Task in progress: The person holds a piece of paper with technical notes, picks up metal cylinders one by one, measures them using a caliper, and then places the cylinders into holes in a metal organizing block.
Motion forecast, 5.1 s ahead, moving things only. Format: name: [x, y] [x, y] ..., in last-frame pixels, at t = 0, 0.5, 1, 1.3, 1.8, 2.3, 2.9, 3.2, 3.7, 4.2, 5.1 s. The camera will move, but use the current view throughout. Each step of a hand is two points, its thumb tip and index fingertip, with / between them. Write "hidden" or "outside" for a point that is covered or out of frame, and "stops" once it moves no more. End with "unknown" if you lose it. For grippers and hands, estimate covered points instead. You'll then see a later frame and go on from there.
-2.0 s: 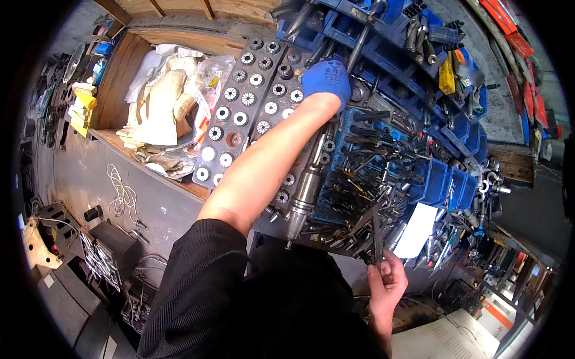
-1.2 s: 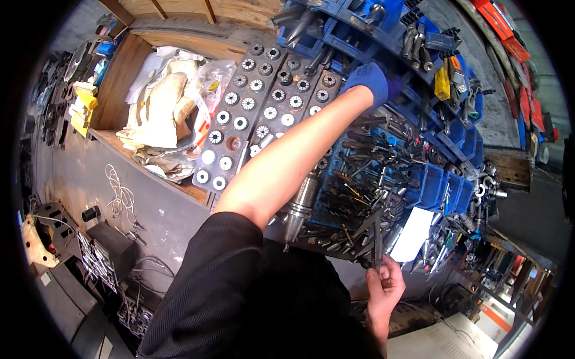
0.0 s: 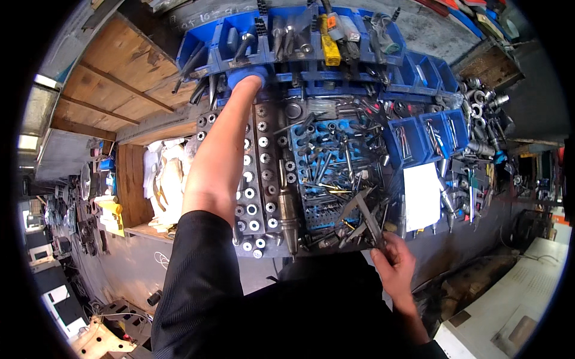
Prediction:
steel vernier caliper: [369, 218] [371, 225] [384, 218] [376, 210] [372, 213] [375, 211] stops
dark steel cylinder with short silver head: hidden hidden [242, 92] [260, 152] [256, 223] [249, 227] [256, 224] [246, 228] [251, 221] [257, 205] [256, 167]
left hand: [263, 54]/[250, 46] [255, 68]/[244, 67] [247, 81]/[247, 80] [240, 178]/[249, 154] [284, 265]/[270, 213] [289, 267]/[267, 220] [291, 260]/[271, 223] [254, 241]/[265, 219] [257, 233]/[265, 213] [238, 217]/[270, 188] [257, 176]/[270, 164]
right hand: [374, 253]/[383, 236] [376, 257]/[384, 242] [386, 252]/[394, 237] [382, 245]/[388, 227] [379, 248]/[383, 228] [381, 249]/[386, 229] stops

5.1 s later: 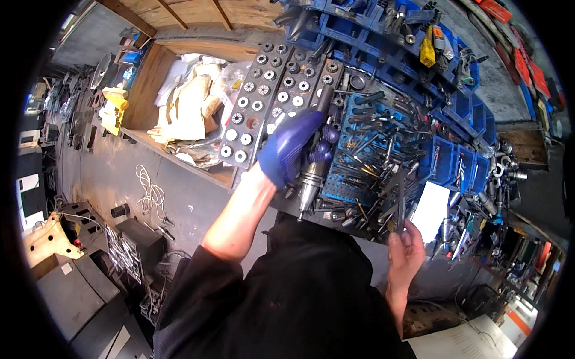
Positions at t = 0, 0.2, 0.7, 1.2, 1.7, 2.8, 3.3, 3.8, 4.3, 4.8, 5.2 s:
steel vernier caliper: [401, 202] [401, 204] [406, 210] [400, 210] [401, 215] [405, 219] [401, 212] [402, 214] [405, 218] [405, 217] [403, 209]
dark steel cylinder with short silver head: [323, 108] [326, 65] [344, 32] hidden hidden hidden hidden hidden hidden hidden hidden
left hand: [324, 115]/[335, 112] [340, 83]/[336, 72] [344, 29]/[341, 33] [339, 44]/[340, 44] [355, 42]/[350, 40] [346, 19]/[333, 15] [331, 50]/[336, 54] [320, 57]/[314, 55] [327, 45]/[311, 39] [324, 45]/[312, 45] [325, 87]/[323, 84]
right hand: [392, 238]/[403, 222] [391, 240]/[403, 224] [394, 243]/[406, 229] [389, 244]/[401, 230] [389, 247]/[401, 234] [392, 249]/[403, 238] [391, 242]/[400, 231] [393, 244]/[404, 232] [393, 247]/[403, 236] [394, 246]/[403, 236] [393, 240]/[403, 228]

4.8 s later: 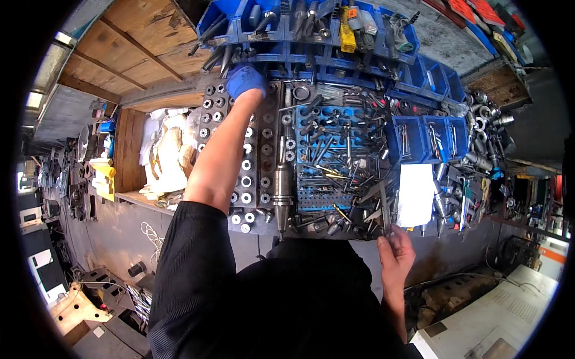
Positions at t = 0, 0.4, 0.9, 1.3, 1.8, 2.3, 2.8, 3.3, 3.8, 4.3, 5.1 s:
steel vernier caliper: [385, 208] [378, 201] [370, 197] [370, 199] [375, 201] [371, 199] [371, 198] [371, 201] [386, 209] [379, 205] [331, 228]
steel boring bar with thick head: hidden [265, 97] [275, 189] [272, 179] [264, 173] [254, 174] [252, 174] [262, 105] [282, 57] hidden hidden
left hand: [260, 69]/[250, 73] [260, 113]/[261, 110] [253, 223]/[303, 197] [276, 226]/[296, 189] [287, 210]/[274, 196] [277, 210]/[263, 199] [278, 208]/[263, 198] [274, 115]/[274, 121] [272, 49]/[280, 47] [265, 46]/[272, 51] [235, 179]/[232, 166]
right hand: [380, 241]/[389, 227] [376, 235]/[385, 220] [371, 233]/[378, 215] [370, 236]/[378, 219] [373, 237]/[381, 219] [371, 236]/[378, 219] [371, 236]/[378, 220] [371, 238]/[379, 220] [380, 243]/[389, 228] [375, 237]/[384, 221] [332, 250]/[340, 234]

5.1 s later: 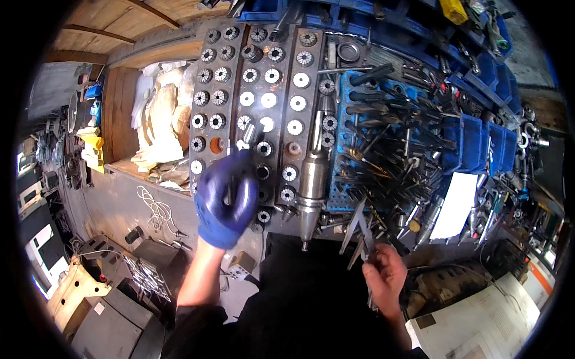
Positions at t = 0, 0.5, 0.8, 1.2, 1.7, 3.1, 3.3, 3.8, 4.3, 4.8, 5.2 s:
steel vernier caliper: [366, 238] [324, 264] [309, 279] [315, 284] [306, 282] [307, 276] [307, 280] [304, 276] [299, 276] [299, 276] [293, 274]
left hand: [247, 176]/[244, 156] [263, 179]/[259, 157] [255, 179]/[261, 158] [256, 177]/[261, 157] [250, 178]/[258, 158] [287, 26]/[282, 11] [277, 21]/[267, 6] [285, 28]/[273, 15] [285, 47]/[280, 30] [283, 41]/[279, 33] [327, 35]/[330, 23]
right hand: [364, 267]/[375, 247] [340, 282]/[341, 260] [334, 297]/[325, 271] [339, 298]/[328, 276] [330, 297]/[319, 275] [324, 293]/[318, 271] [322, 294]/[316, 273] [317, 291]/[312, 270] [312, 290]/[308, 269] stops

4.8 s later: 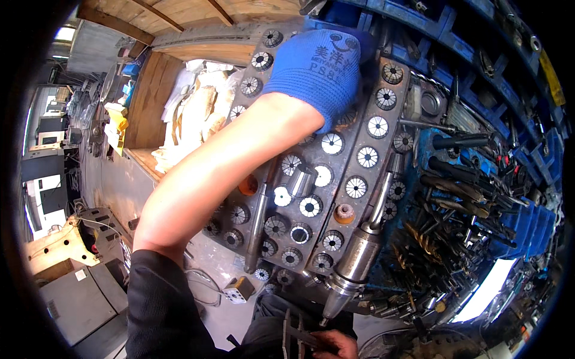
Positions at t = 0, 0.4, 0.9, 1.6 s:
left hand: [365, 68]/[361, 56] [418, 75]/[423, 60] [412, 82]/[415, 63] [378, 75]/[388, 52]

